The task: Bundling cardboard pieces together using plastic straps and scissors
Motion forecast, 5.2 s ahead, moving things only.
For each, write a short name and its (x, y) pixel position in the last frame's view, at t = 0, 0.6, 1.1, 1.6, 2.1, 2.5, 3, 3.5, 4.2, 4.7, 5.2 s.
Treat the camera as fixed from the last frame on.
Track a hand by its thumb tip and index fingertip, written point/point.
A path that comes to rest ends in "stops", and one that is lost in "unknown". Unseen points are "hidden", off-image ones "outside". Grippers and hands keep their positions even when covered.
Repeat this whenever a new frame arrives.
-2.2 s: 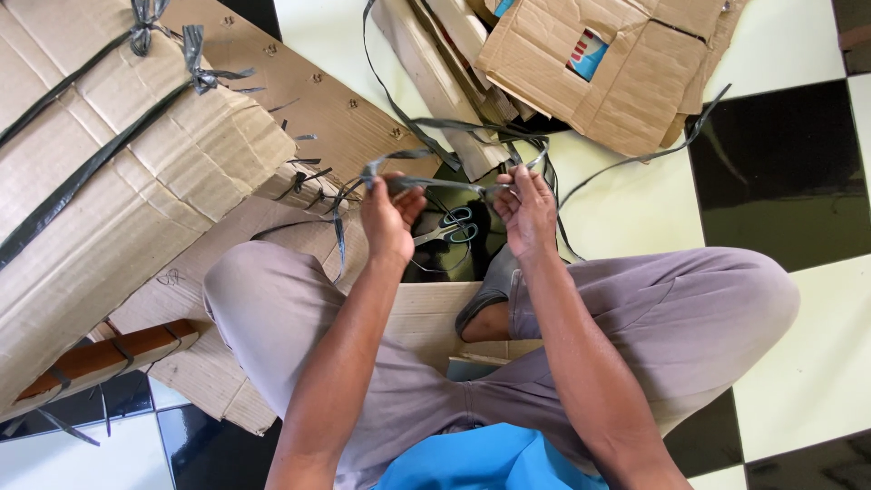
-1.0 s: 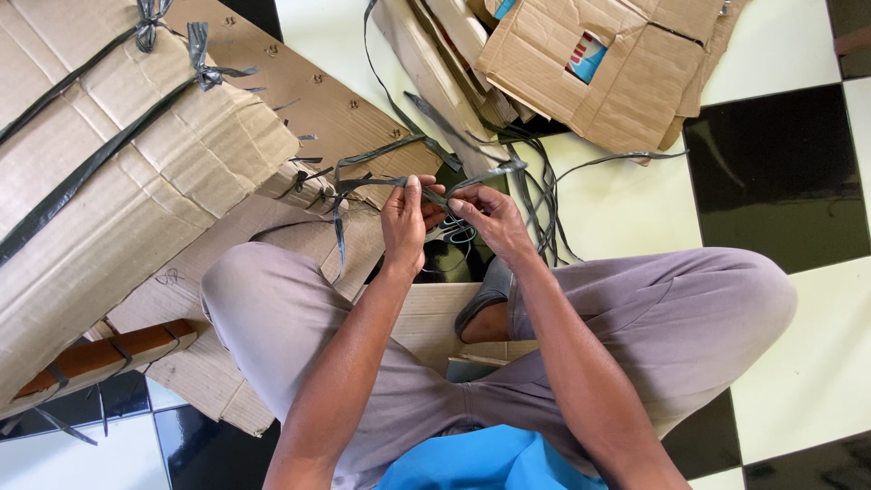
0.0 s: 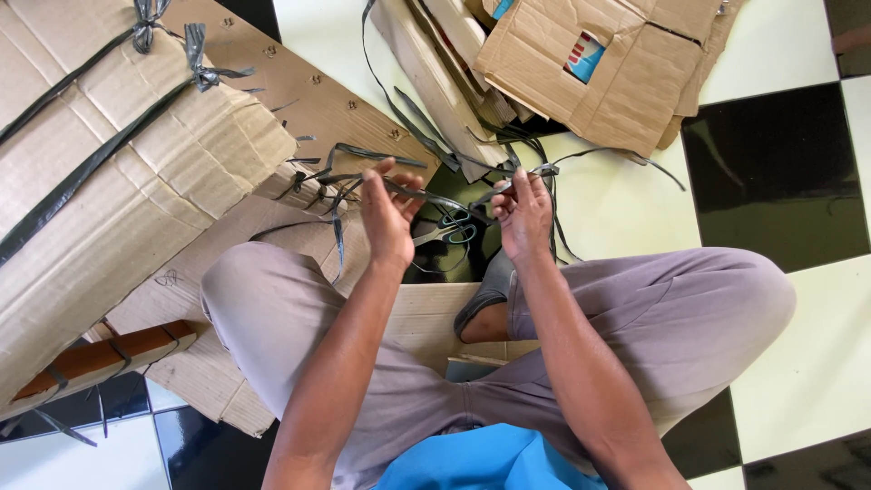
bunch of black plastic straps: (456, 200) (453, 189) (460, 190) (455, 191) (454, 187) (452, 188) (445, 184) (433, 183) (441, 190) (452, 193) (462, 179)
left hand: (366, 170)/(390, 163) (447, 189)/(455, 175) (391, 178)/(411, 172) (388, 171)/(407, 162) (417, 180)/(431, 184) (415, 173)/(431, 180) (372, 163)/(387, 165) (387, 160)/(403, 170) (418, 174)/(432, 187) (377, 169)/(392, 180) (460, 196)/(462, 183)
right hand: (523, 168)/(520, 176) (451, 199)/(455, 195) (544, 173)/(530, 172) (461, 199)/(465, 203) (496, 177)/(496, 185) (460, 204)/(456, 200) (491, 198)/(488, 181) (448, 210)/(433, 210) (442, 208)/(436, 206) (522, 176)/(518, 183) (520, 171)/(515, 177)

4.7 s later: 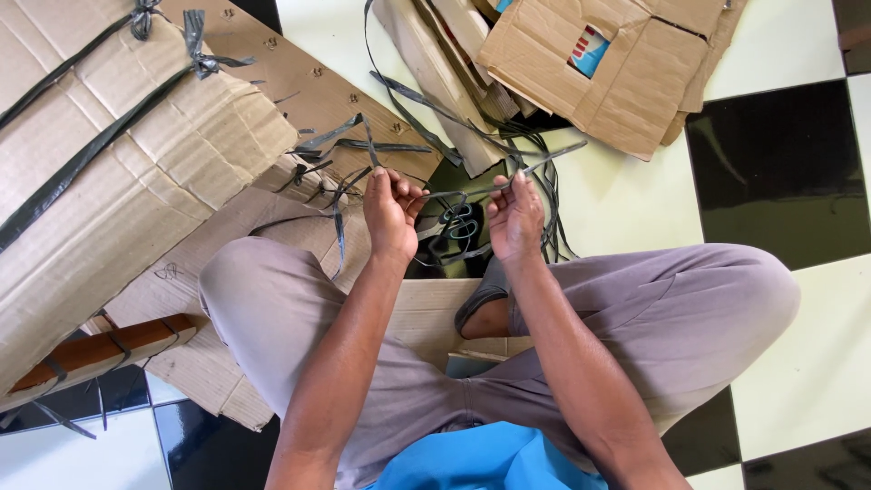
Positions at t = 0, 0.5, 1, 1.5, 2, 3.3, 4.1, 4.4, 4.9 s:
bunch of black plastic straps: (452, 191) (462, 176) (457, 166) (473, 169) (498, 160) (454, 178) (467, 175) (476, 167) (457, 173)
left hand: (377, 166)/(391, 177) (460, 194)/(462, 180) (442, 186)/(450, 188) (461, 197)/(457, 197) (447, 208)/(453, 207) (386, 168)/(397, 170) (460, 189)/(453, 183) (463, 198)/(461, 197) (429, 183)/(437, 186)
right hand: (522, 174)/(518, 180) (520, 168)/(515, 175) (457, 189)/(460, 181) (485, 178)/(485, 191) (557, 148)/(549, 160) (485, 174)/(470, 172) (459, 192)/(465, 203) (468, 179)/(473, 202) (458, 189)/(455, 206)

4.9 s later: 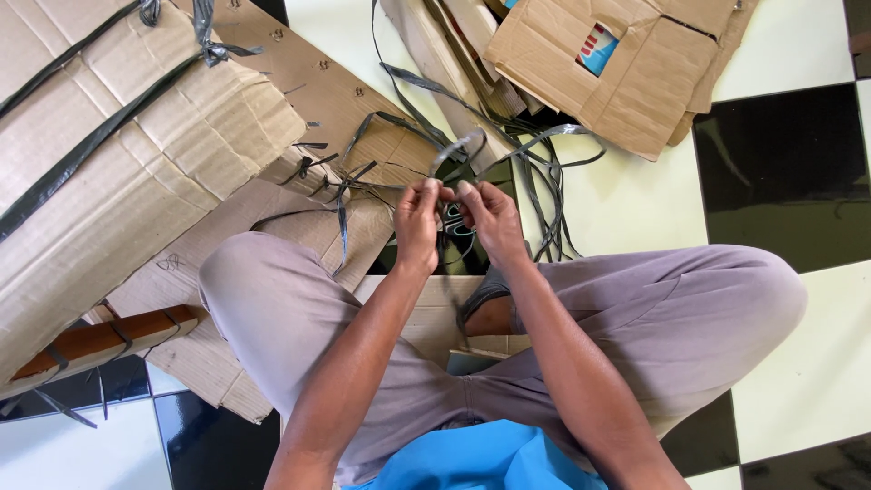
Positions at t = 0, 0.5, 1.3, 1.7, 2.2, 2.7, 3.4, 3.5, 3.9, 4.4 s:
bunch of black plastic straps: (460, 170) (451, 177) (439, 171) (449, 174) (456, 184) (445, 166) (453, 161) (452, 160) (438, 165) (435, 167)
left hand: (432, 180)/(440, 183) (413, 176)/(422, 181) (402, 164)/(412, 167) (416, 166)/(425, 171) (399, 163)/(410, 167) (381, 157)/(392, 158) (449, 184)/(447, 186) (435, 174)/(437, 183) (407, 172)/(413, 175) (403, 167)/(411, 169)
right hand: (461, 186)/(457, 203) (468, 185)/(454, 183) (449, 218)/(454, 220) (445, 207)/(441, 197) (518, 177)/(512, 184) (442, 206)/(443, 187) (465, 189)/(467, 204) (483, 179)/(480, 193) (465, 184)/(457, 179) (441, 209)/(441, 208)

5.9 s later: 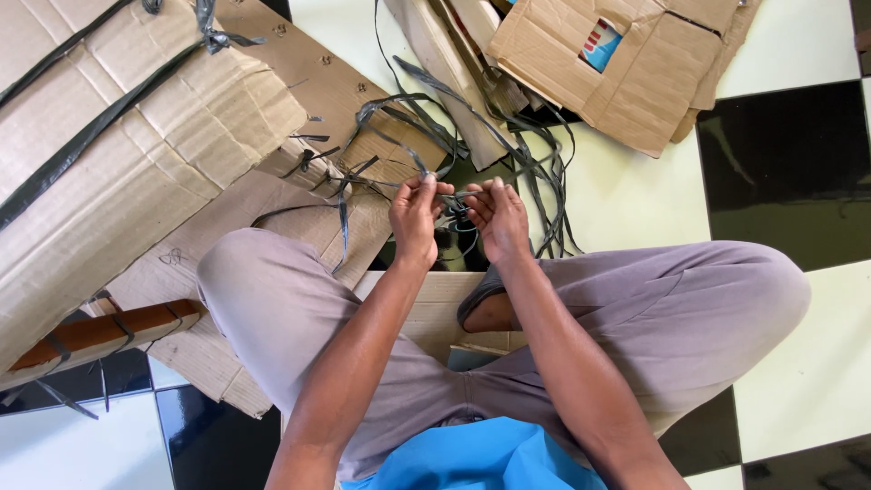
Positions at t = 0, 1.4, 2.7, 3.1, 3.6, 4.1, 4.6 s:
bunch of black plastic straps: (452, 177) (473, 175) (485, 108) (496, 120) (407, 167) (427, 210) (469, 150)
left hand: (432, 176)/(433, 178) (447, 222)/(451, 218) (441, 222)/(438, 221) (427, 193)/(450, 192) (415, 174)/(428, 195) (426, 196)/(438, 204) (443, 237)/(471, 246)
right hand: (502, 178)/(488, 184) (495, 179)/(489, 186) (504, 87)/(504, 114) (497, 131)/(482, 170) (426, 259)/(439, 246) (528, 228)/(519, 263) (504, 156)/(493, 175)

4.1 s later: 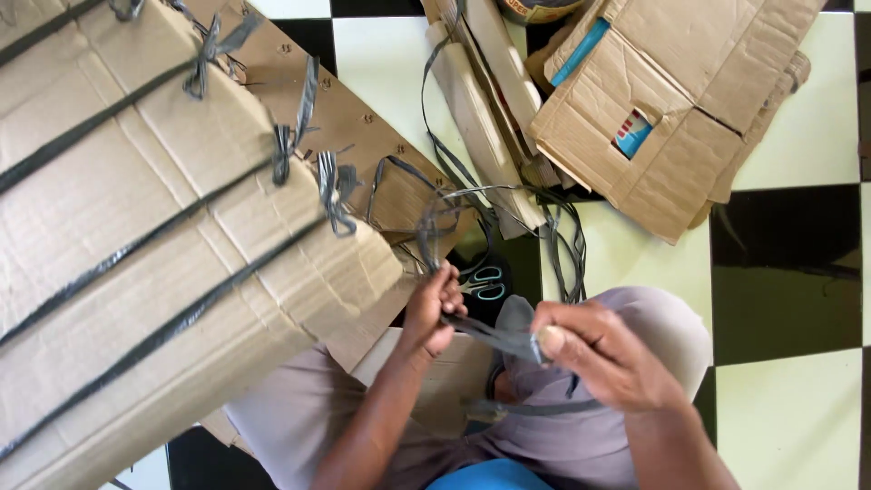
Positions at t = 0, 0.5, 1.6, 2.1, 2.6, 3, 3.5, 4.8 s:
bunch of black plastic straps: (449, 293) (480, 225) (529, 163) (443, 137) (455, 183) (466, 189) (459, 196) (714, 141)
left hand: (441, 266)/(451, 274) (450, 296)/(473, 302) (544, 177)/(540, 173) (443, 152)/(451, 139) (444, 194)/(454, 194) (468, 195)/(476, 196) (462, 185)/(465, 190) (503, 245)/(503, 239)
right hand: (549, 341)/(539, 364) (510, 233)/(499, 248) (472, 312)/(466, 304) (509, 260)/(504, 263) (484, 240)/(476, 241) (489, 245)/(487, 259) (523, 263)/(519, 277) (698, 185)/(681, 183)

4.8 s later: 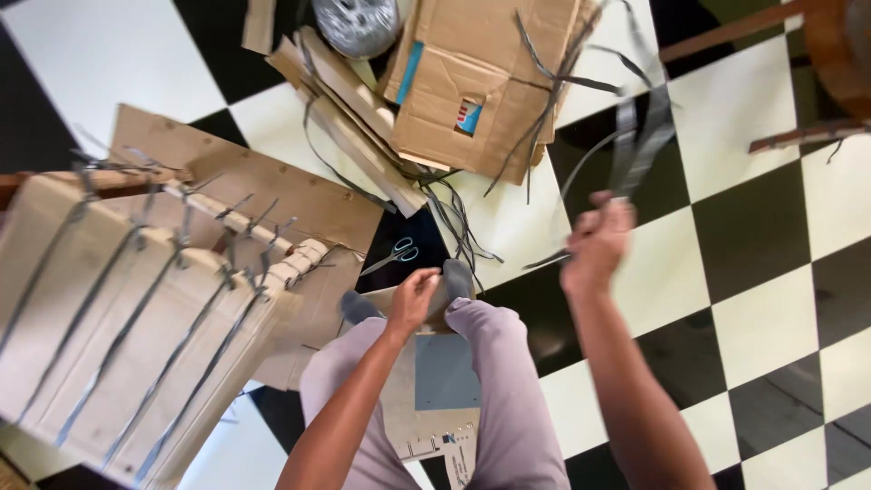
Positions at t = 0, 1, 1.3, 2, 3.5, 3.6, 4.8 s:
bunch of black plastic straps: (626, 150) (535, 220) (481, 215) (557, 198) (492, 219) (498, 219) (368, 211)
left hand: (438, 280)/(440, 271) (528, 278)/(525, 271) (473, 217)/(474, 215) (508, 247)/(504, 250) (515, 289)/(513, 287) (507, 282)/(509, 280) unknown
right hand: (617, 202)/(600, 201) (550, 196)/(526, 202) (504, 230)/(491, 238) (562, 193)/(538, 203) (498, 234)/(490, 260) (508, 227)/(494, 243) (462, 377)/(467, 372)

